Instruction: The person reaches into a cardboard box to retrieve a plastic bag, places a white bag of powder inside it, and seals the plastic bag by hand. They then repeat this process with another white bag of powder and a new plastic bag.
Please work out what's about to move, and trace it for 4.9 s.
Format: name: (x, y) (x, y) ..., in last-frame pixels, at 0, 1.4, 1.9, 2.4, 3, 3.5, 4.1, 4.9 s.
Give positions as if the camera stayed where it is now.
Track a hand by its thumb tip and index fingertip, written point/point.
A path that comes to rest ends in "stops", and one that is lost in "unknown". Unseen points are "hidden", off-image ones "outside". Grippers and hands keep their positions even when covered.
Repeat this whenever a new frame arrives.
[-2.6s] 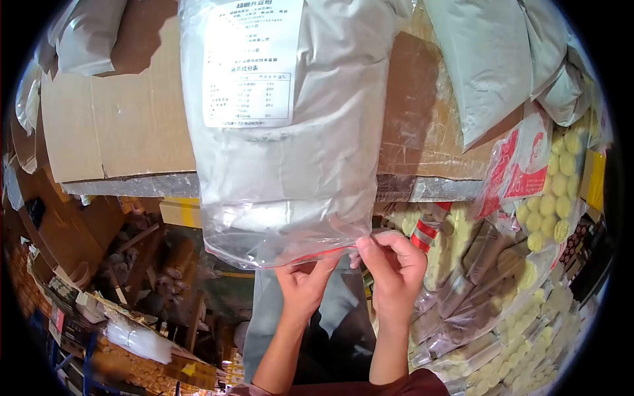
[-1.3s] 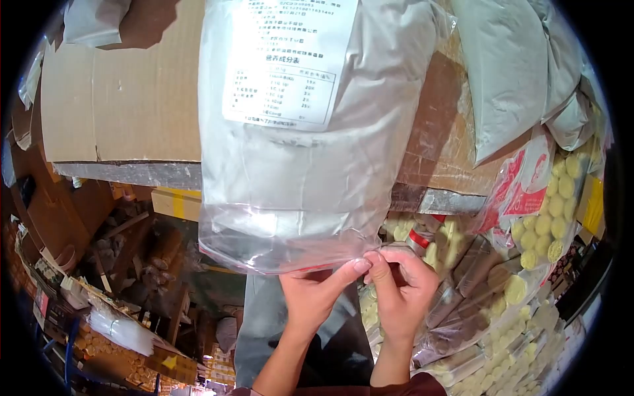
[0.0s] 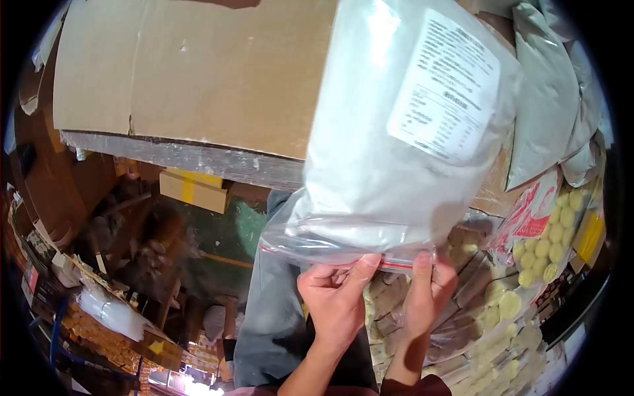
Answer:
labelled zip bag of white powder: (396, 134) (420, 125) (407, 128) (396, 130) (397, 130) (390, 134) (394, 131) (409, 141)
left hand: (369, 259)/(364, 245) (285, 263)/(272, 246) (291, 270)/(277, 259) (287, 276)/(278, 261) (305, 279)/(287, 265) (297, 274)/(282, 271) (285, 279)/(274, 261) (341, 257)/(334, 268)
right hand: (423, 251)/(413, 265) (415, 249)/(414, 243) (342, 255)/(338, 249) (306, 262)/(315, 250) (308, 265)/(313, 258) (307, 262)/(316, 251) (306, 261)/(313, 253) (433, 244)/(420, 242)

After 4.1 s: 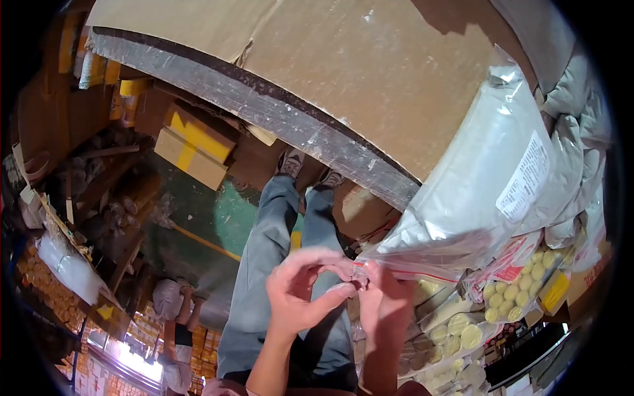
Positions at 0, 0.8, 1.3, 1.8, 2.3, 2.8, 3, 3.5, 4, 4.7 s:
clear plastic zip bag: hidden hidden hidden hidden hidden hidden hidden hidden (590, 271) (587, 254)
left hand: (348, 279)/(343, 261) (417, 264)/(401, 273) unknown
right hand: (372, 264)/(378, 257) (460, 265)/(449, 262) unknown

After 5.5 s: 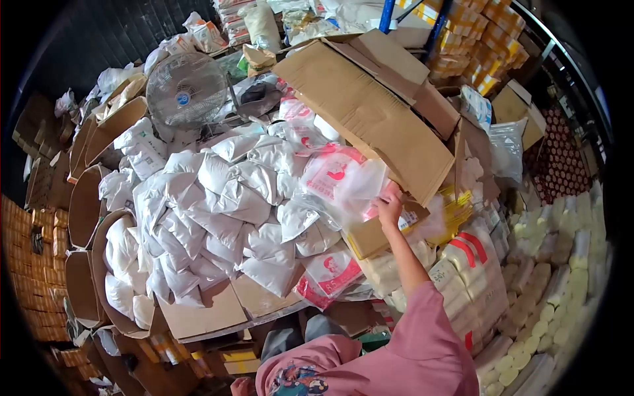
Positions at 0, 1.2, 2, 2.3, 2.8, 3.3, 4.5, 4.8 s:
clear plastic zip bag: (357, 190) (363, 179) (363, 178) (366, 183) (354, 185) (285, 169) (163, 378) (160, 378)
left hand: (245, 375)/(248, 377) (367, 202)/(373, 195) (374, 200)/(374, 200) (372, 203)/(374, 202) (337, 178)/(335, 176) (268, 197)/(265, 184) (167, 365)/(167, 361) (163, 368)/(162, 364)
right hand: (376, 199)/(381, 193) (377, 199)/(375, 199) (383, 197)/(374, 200) (385, 199)/(376, 205) (375, 208)/(379, 203) (312, 193)/(312, 187) (173, 367)/(171, 358) (175, 370)/(172, 362)

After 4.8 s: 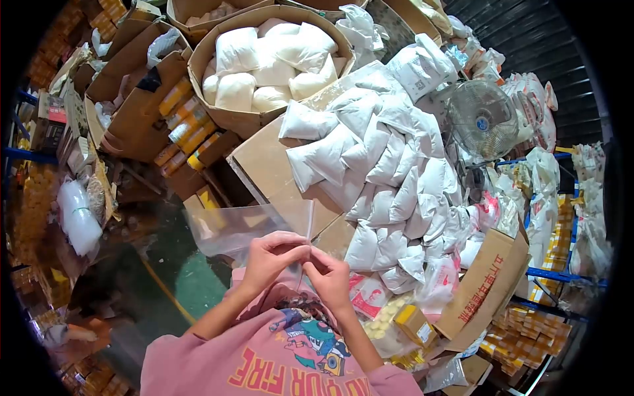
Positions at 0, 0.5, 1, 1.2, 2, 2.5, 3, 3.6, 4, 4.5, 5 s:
clear plastic zip bag: (253, 228) (253, 230) (245, 243) (231, 244) (180, 296) (183, 280) (184, 280) (183, 278) (189, 277) (197, 284) (201, 283)
left hand: (304, 249)/(306, 242) (303, 251)/(307, 245) (305, 253)/(307, 248) (299, 253)/(298, 249) (204, 284)/(198, 274) (217, 274)/(219, 272) (216, 272)/(220, 269) (217, 272)/(220, 273) (225, 273)/(227, 275) (235, 275)/(237, 272) (234, 275)/(249, 280)
right hand: (304, 262)/(306, 246) (305, 263)/(310, 250) (310, 265)/(310, 256) (302, 267)/(299, 255) (218, 273)/(223, 272) (220, 282)/(222, 278) (220, 282)/(225, 276) (220, 285)/(225, 275) (230, 279)/(234, 271) (234, 290)/(238, 283) (236, 285)/(244, 280)

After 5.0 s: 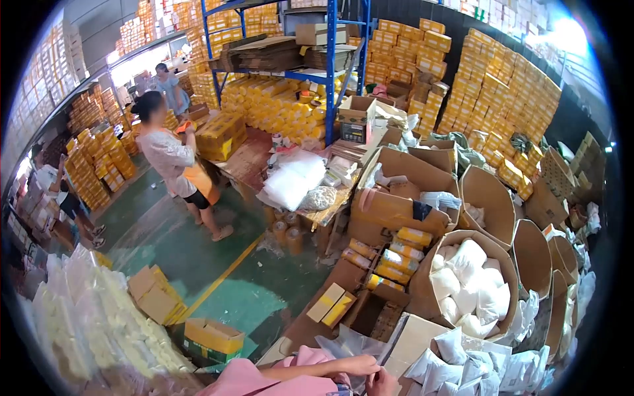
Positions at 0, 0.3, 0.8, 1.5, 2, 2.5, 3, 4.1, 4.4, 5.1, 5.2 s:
clear plastic zip bag: (352, 346) (348, 342) (379, 349) (417, 355) (414, 357) (410, 375) (419, 393) outside outside outside outside
left hand: (380, 367)/(372, 377) (379, 363)/(373, 368) (372, 357)/(367, 354) (404, 350)/(393, 350) (405, 337)/(400, 332) (386, 356)/(389, 351) (446, 363)/(468, 362) (401, 395)/(404, 394) (400, 395)/(402, 395) (376, 383)/(377, 379) (372, 387)/(374, 383)
right hand: (372, 372)/(374, 375) (376, 367)/(379, 370) (400, 380)/(402, 384) (411, 369)/(418, 368) (418, 385)/(414, 380) outside/(419, 394) outside outside outside outside outside

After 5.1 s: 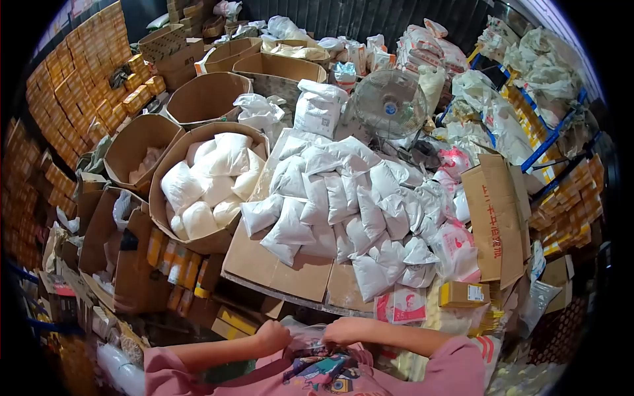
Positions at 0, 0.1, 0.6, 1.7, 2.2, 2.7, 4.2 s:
clear plastic zip bag: (305, 335) (307, 334) (312, 313) (356, 316) (375, 282) (387, 267) (350, 301)
white bag of powder: (371, 214) (371, 214) (371, 214) (371, 214) (371, 214) (369, 212) (348, 271)
left hand: (282, 341)/(277, 340) (288, 343)/(283, 342) (293, 324)/(294, 321) (335, 314)/(339, 311) (376, 254)/(369, 259) (376, 235)/(375, 244) (333, 278)/(335, 288)
right hand: (335, 347)/(331, 344) (333, 345)/(332, 342) (331, 327)/(327, 325) (376, 321)/(375, 314) (389, 285)/(387, 285) (398, 269)/(396, 270) (370, 292)/(369, 291)

